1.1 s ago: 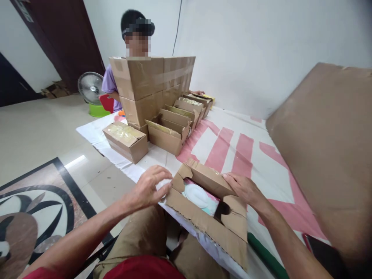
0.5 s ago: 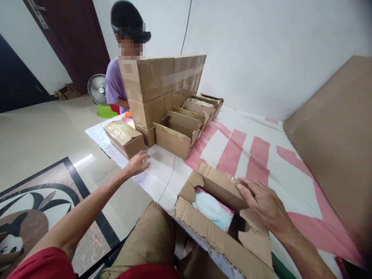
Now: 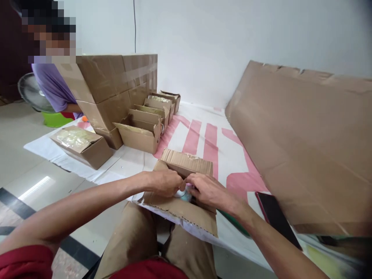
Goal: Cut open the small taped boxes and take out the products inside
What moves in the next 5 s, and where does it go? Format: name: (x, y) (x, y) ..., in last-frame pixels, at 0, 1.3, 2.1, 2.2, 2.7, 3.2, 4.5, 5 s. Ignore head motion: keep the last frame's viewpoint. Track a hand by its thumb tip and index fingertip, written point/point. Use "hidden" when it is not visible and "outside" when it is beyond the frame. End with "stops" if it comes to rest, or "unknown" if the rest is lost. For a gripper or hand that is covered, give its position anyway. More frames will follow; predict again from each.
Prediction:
small cardboard box with torn flap: (183, 194) (182, 199) (179, 190) (179, 190) (179, 190) (179, 190) (182, 189) (161, 177)
pack of wet wipes: (185, 192) (185, 178) (194, 140) (203, 125) (121, 126) (134, 153) (132, 150) (132, 150)
left hand: (176, 189)/(178, 197) (156, 187)/(147, 170) (162, 122)/(172, 126) (166, 95)/(176, 101) (94, 124)/(99, 125) (119, 147)/(122, 149) (158, 191)/(161, 169) (135, 174)/(127, 160)
right hand: (189, 188)/(184, 186) (196, 173)/(189, 158) (205, 167)/(226, 116) (221, 156)/(249, 91) (140, 142)/(139, 114) (138, 156)/(140, 153) (216, 205)/(219, 171) (179, 200)/(196, 166)

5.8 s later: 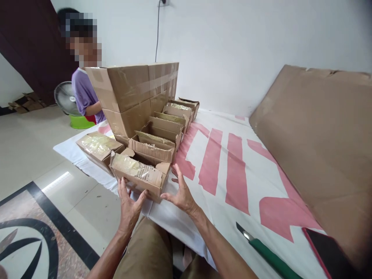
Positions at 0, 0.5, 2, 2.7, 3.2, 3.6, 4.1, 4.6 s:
small cardboard box with torn flap: (141, 170) (147, 164) (160, 142) stops
small taped cardboard box: (98, 150) (98, 150) (98, 150) (98, 150) (101, 154) (153, 174) (200, 211) (203, 211)
green utility knife: (267, 254) (267, 254) (267, 254) (267, 254) (267, 254) (267, 254) (267, 254) (256, 250)
left hand: (145, 188)/(124, 174) (149, 181)/(129, 167) (163, 166)/(156, 153) (77, 140)/(72, 139) (77, 151)/(75, 152) (125, 176)/(122, 171) (169, 217)/(159, 202) (173, 196)/(169, 185)
right hand: (160, 195)/(175, 162) (170, 190)/(174, 172) (171, 189)/(173, 174) (133, 175)/(132, 165) (117, 174)/(122, 154) (170, 195)/(180, 176) (229, 251)/(235, 225) (266, 264)/(261, 245)

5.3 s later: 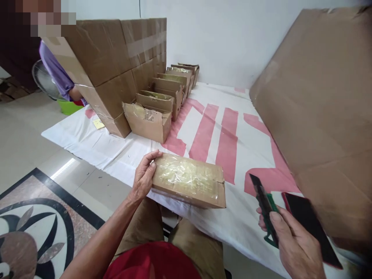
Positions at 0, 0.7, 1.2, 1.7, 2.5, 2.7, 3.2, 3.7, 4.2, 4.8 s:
small taped cardboard box: (188, 181) (183, 179) (179, 179) (182, 181) (186, 181) (186, 181) (186, 189) (187, 186) (187, 186) (182, 186)
green utility knife: (266, 209) (191, 172) (178, 168) (185, 170) (268, 191) (233, 195) (242, 213) stops
red snack bag: hidden hidden hidden hidden hidden hidden (170, 187) (170, 187) (169, 184) (217, 148)
left hand: (156, 161)/(159, 153) (155, 166)/(159, 153) (154, 168)/(151, 148) (154, 170)/(157, 151) (151, 167)/(152, 155) (153, 178)/(148, 160) (143, 194)/(147, 199) (144, 194)/(148, 203) (143, 195)/(148, 202) (138, 193)/(147, 196)
right hand: (271, 212)/(259, 208) (192, 172)/(191, 173) (182, 171)/(186, 173) (195, 173)/(196, 175) (275, 197)/(263, 191) (236, 201)/(233, 194) (239, 196)/(226, 195) (195, 172)/(190, 157) (179, 187)/(181, 187) (232, 151)/(234, 148)

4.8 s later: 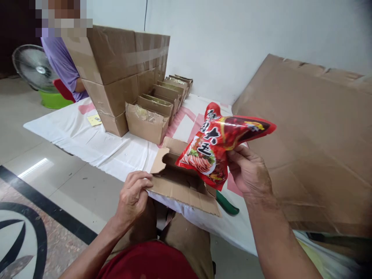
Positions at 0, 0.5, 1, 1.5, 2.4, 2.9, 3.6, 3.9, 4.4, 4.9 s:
small taped cardboard box: (181, 180) (185, 173) (185, 173) (185, 173) (185, 173) (185, 173) (185, 173) (185, 173) (185, 173) (179, 168)
red snack bag: (216, 146) (239, 160) (281, 162) (254, 90) (141, 138) (140, 138) (150, 143) stops
left hand: (143, 185)/(152, 187) (204, 182)/(191, 155) (224, 157)/(204, 123) (166, 109)/(152, 83) (131, 138)/(126, 129) (144, 149)/(133, 135) (154, 120)/(155, 114) (160, 122)/(161, 118) (155, 181)/(153, 160) (150, 169)/(148, 161)
right hand: (224, 150)/(225, 148) (239, 169)/(237, 162) (278, 166)/(275, 153) (295, 113)/(282, 92) (149, 140)/(151, 136) (154, 138)/(153, 136) (57, 189)/(75, 188) (57, 218)/(64, 198) (214, 209)/(227, 174) (192, 187)/(210, 157)

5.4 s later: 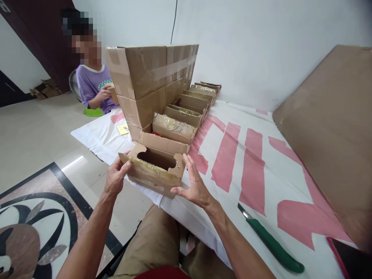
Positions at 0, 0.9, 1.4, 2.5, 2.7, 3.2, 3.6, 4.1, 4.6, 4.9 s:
small taped cardboard box: (156, 165) (154, 164) (158, 155) (163, 151) (164, 148) (173, 138) (175, 138) stops
left hand: (131, 160)/(131, 153) (148, 177)/(131, 164) unknown
right hand: (169, 187)/(183, 152) (167, 170)/(182, 147) (166, 181)/(186, 150) (171, 174)/(187, 149) (173, 171)/(189, 146) (180, 158)/(194, 144) (181, 161)/(193, 149) (184, 160)/(189, 151) (187, 160)/(188, 153) (188, 161)/(187, 154)

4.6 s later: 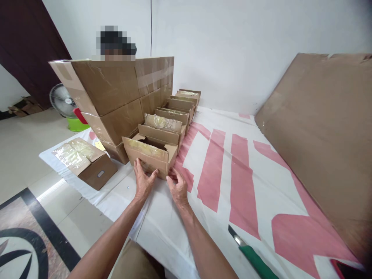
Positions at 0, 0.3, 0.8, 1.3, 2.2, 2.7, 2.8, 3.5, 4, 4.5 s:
green utility knife: (252, 256) (252, 256) (252, 256) (252, 256) (252, 256) (252, 256) (252, 256) (259, 270) (305, 269) (189, 217)
small taped cardboard box with white label: (85, 163) (85, 163) (85, 163) (85, 163) (95, 160) (100, 179) (129, 186) (199, 227) (204, 232) (201, 237)
left hand: (157, 170)/(138, 158) (157, 170)/(138, 158) (158, 170)/(139, 156) (160, 164)/(143, 151) (57, 146)/(58, 145) (64, 181)/(64, 176) (95, 191)/(94, 185) (156, 222)/(155, 202) (159, 222)/(164, 202) (159, 223)/(160, 196)
right hand: (168, 176)/(169, 168) (169, 177)/(169, 169) (170, 177)/(168, 170) (173, 178)/(169, 171) (115, 180)/(120, 168) (109, 210)/(129, 178) (142, 221)/(160, 187) (257, 269)/(250, 251) (305, 271)/(287, 257) (195, 222)/(186, 212)

